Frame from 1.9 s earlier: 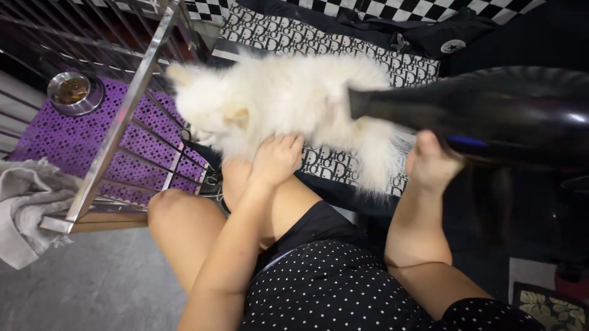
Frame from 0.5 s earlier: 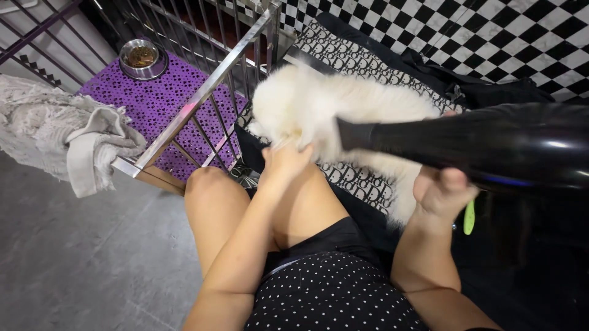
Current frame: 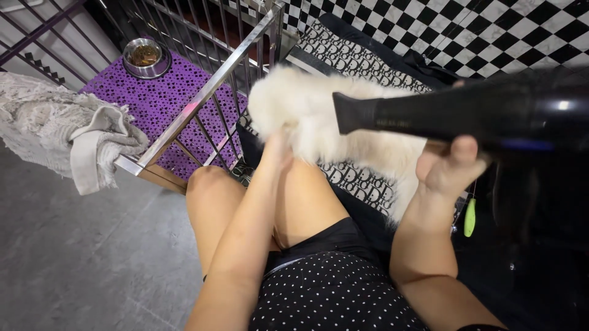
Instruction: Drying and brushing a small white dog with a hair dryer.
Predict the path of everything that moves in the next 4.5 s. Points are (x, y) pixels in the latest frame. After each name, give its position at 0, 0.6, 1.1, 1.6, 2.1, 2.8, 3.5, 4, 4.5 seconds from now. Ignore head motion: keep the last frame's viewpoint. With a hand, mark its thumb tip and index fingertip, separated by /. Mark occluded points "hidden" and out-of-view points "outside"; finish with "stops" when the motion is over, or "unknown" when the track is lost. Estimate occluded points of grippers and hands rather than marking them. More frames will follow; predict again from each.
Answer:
black hair dryer: (492, 118) (476, 118) (488, 138) (490, 140) (492, 145) (511, 151) (518, 149) (520, 140) (525, 148)
left hand: (298, 138)/(290, 121) (286, 135)/(294, 113) (331, 121)/(342, 105) (319, 134)/(331, 113) (337, 130)/(359, 111) (313, 88)/(309, 76) (366, 159)/(386, 151) (326, 131)/(327, 130) (363, 149)/(373, 114)
right hand: (457, 136)/(478, 98) (441, 137)/(460, 116) (496, 162)/(497, 126) (490, 159)/(500, 139) (503, 170)/(516, 141) (531, 171)/(535, 149) (504, 167)/(526, 151) (508, 159)/(523, 142) (522, 169)/(536, 149)

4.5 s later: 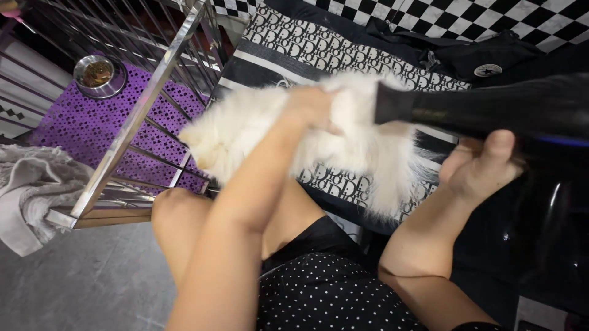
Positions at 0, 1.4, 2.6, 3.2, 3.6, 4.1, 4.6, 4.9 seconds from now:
black hair dryer: (506, 112) outside (447, 165) (427, 200) (419, 181) (405, 147) (393, 100) (399, 98)
left hand: (338, 134)/(343, 92) (342, 144)/(321, 111) (289, 176)/(284, 173) (242, 158)/(248, 152) (243, 161)/(243, 146) (238, 152)/(231, 145) (290, 154)/(283, 145) (233, 112)/(225, 97)
right hand: (504, 139)/(519, 110) (569, 192)/(577, 180) (418, 213)/(443, 133) (401, 247)/(425, 163) (396, 222)/(427, 148) (385, 185)/(415, 122) (386, 135)/(390, 99) (410, 129)/(403, 94)

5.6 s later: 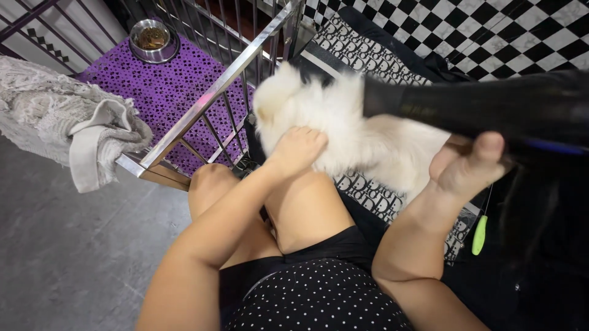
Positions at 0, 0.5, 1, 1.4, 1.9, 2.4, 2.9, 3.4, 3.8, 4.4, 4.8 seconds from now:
black hair dryer: (502, 112) (491, 119) (485, 117) (475, 115) (481, 115) (486, 116) (491, 130) (490, 133) (477, 138) (463, 150) (468, 152)
left hand: (318, 148)/(320, 143) (300, 76)/(296, 76) (327, 145)/(327, 114) (339, 167)/(356, 131) (338, 171)/(354, 136) (332, 174)/(338, 151) (298, 97)/(290, 87) (317, 131)/(307, 126) (265, 134)/(244, 120) (363, 145)/(351, 117) (318, 160)/(317, 155)
right hand: (494, 143)/(500, 104) (470, 140)/(483, 104) (460, 138)/(468, 109) (440, 138)/(454, 110) (443, 137)/(457, 112) (449, 142)/(466, 113) (458, 154)/(477, 125) (461, 154)/(480, 124) (422, 158)/(449, 111) (418, 180)/(462, 121) (415, 175)/(458, 118)

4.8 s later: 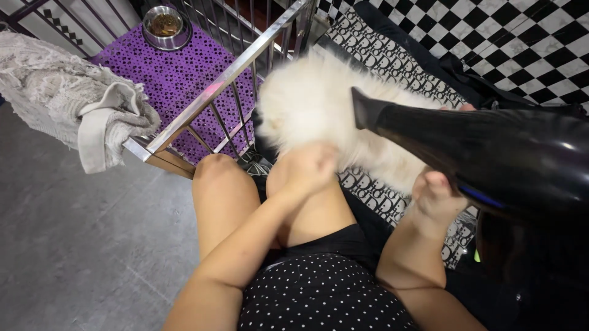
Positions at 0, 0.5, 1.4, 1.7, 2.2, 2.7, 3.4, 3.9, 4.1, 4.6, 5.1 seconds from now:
black hair dryer: (492, 158) (481, 158) (478, 149) (481, 160) (476, 146) (507, 139) (515, 150) (523, 142) (513, 120) (523, 137) (522, 105)
left hand: (328, 157)/(328, 152) (305, 112)/(297, 118) (292, 103)/(301, 83) (339, 117)/(346, 101) (379, 167)/(388, 156) (305, 68)/(298, 66) (334, 147)/(342, 139) (318, 161)/(328, 154) (322, 166)/(326, 162) (310, 74)/(310, 71) (358, 165)/(372, 125)
right hand: (434, 179)/(482, 122) (428, 183)/(472, 126) (448, 177)/(478, 123) (477, 196)/(522, 126) (416, 165)/(460, 125) (509, 166)/(520, 126) (488, 172)/(504, 144) (481, 164)/(510, 123) (463, 144)/(490, 109) (488, 160)/(511, 126) (479, 124)/(496, 102)

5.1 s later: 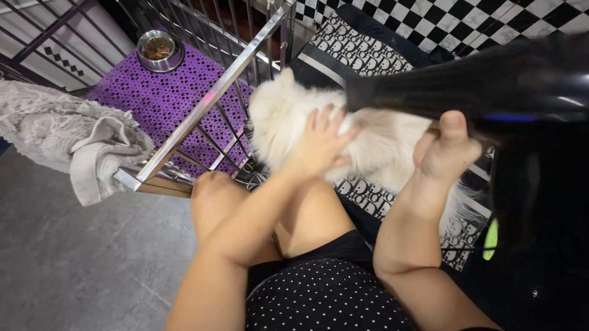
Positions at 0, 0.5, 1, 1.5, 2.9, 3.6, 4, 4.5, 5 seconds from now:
black hair dryer: (492, 90) (478, 77) (481, 82) (491, 95) (486, 99) (483, 101) (488, 103) (498, 105) (496, 115)
left hand: (348, 164)/(356, 124) (346, 168)/(363, 130) (342, 165)/(358, 138) (330, 158)/(327, 156) (313, 99)/(302, 64) (303, 157)/(299, 152) (313, 98)/(295, 85) (325, 159)/(326, 156) (296, 56)/(297, 53)
right hand: (453, 114)/(469, 90) (422, 97)/(449, 71) (422, 106)/(451, 81) (442, 118)/(462, 96) (438, 128)/(457, 103) (424, 123)/(450, 102) (452, 132)/(466, 102) (453, 129)/(469, 105) (475, 142)/(483, 103)

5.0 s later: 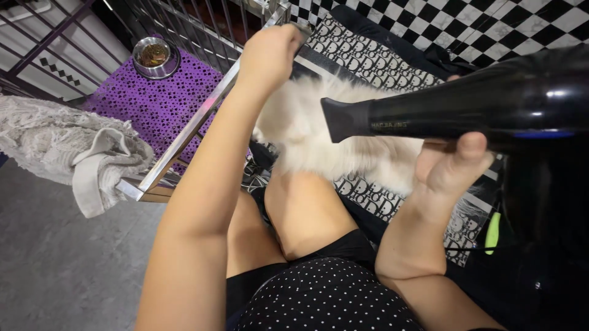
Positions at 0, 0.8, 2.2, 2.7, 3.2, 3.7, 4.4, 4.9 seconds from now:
black hair dryer: (488, 108) (484, 106) (478, 129) (478, 134) (478, 126) (495, 102) (495, 103) (503, 112)
left hand: (290, 56)/(291, 53) (324, 141)/(330, 133) (322, 120)/(334, 103) (363, 172)/(374, 160) (277, 133)/(273, 90) (341, 112)/(334, 93) (317, 135)/(323, 128) (314, 115)/(316, 80)
right hand: (468, 135)/(475, 96) (433, 128)/(454, 103) (475, 160)/(488, 109) (443, 165)/(475, 117) (456, 153)/(474, 116) (473, 120)/(488, 96) (478, 122)/(488, 101) (495, 131)/(493, 107)

